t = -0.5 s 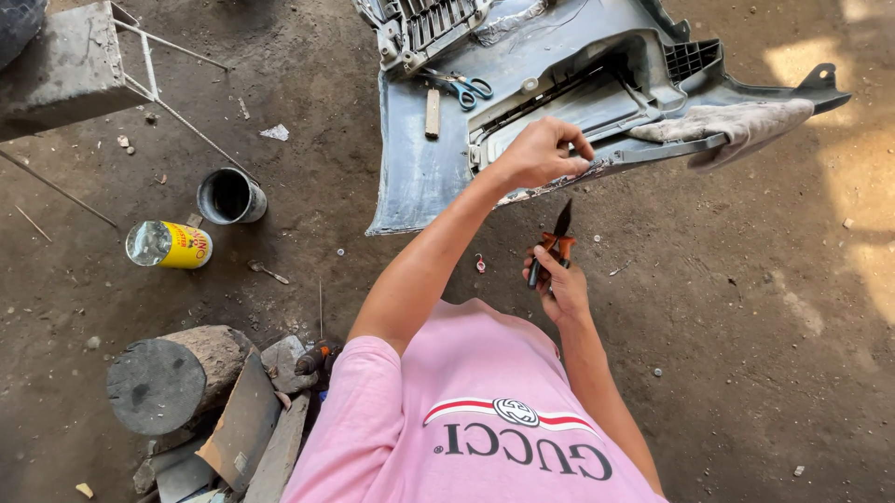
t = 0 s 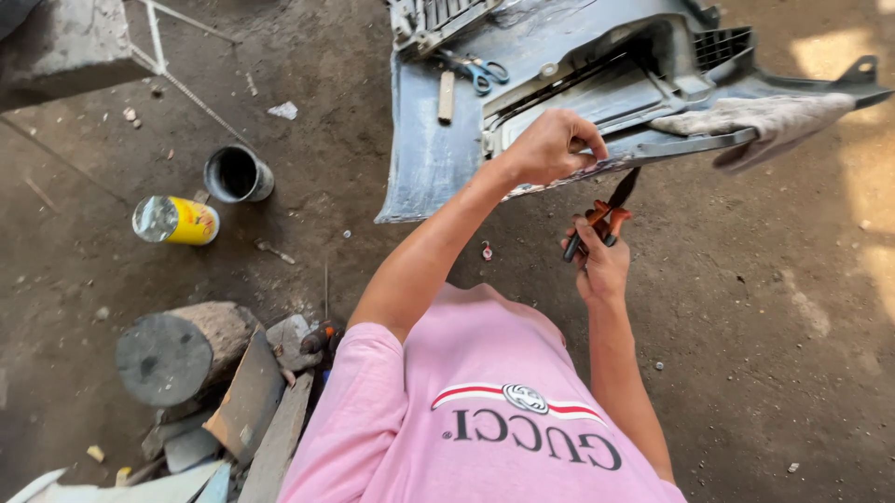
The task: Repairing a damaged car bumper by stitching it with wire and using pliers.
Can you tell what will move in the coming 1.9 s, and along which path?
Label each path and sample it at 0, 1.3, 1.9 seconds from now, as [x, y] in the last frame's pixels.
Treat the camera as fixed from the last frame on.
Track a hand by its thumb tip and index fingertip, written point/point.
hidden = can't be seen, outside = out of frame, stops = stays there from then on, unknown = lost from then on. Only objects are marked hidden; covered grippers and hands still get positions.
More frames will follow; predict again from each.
orange and black pliers: [604, 215] [596, 293] [590, 308]
left hand: [594, 162]/[605, 152] [413, 220]/[418, 211] [415, 218]/[419, 211]
right hand: [581, 222]/[588, 215] [575, 302]/[578, 297] [570, 316]/[574, 312]

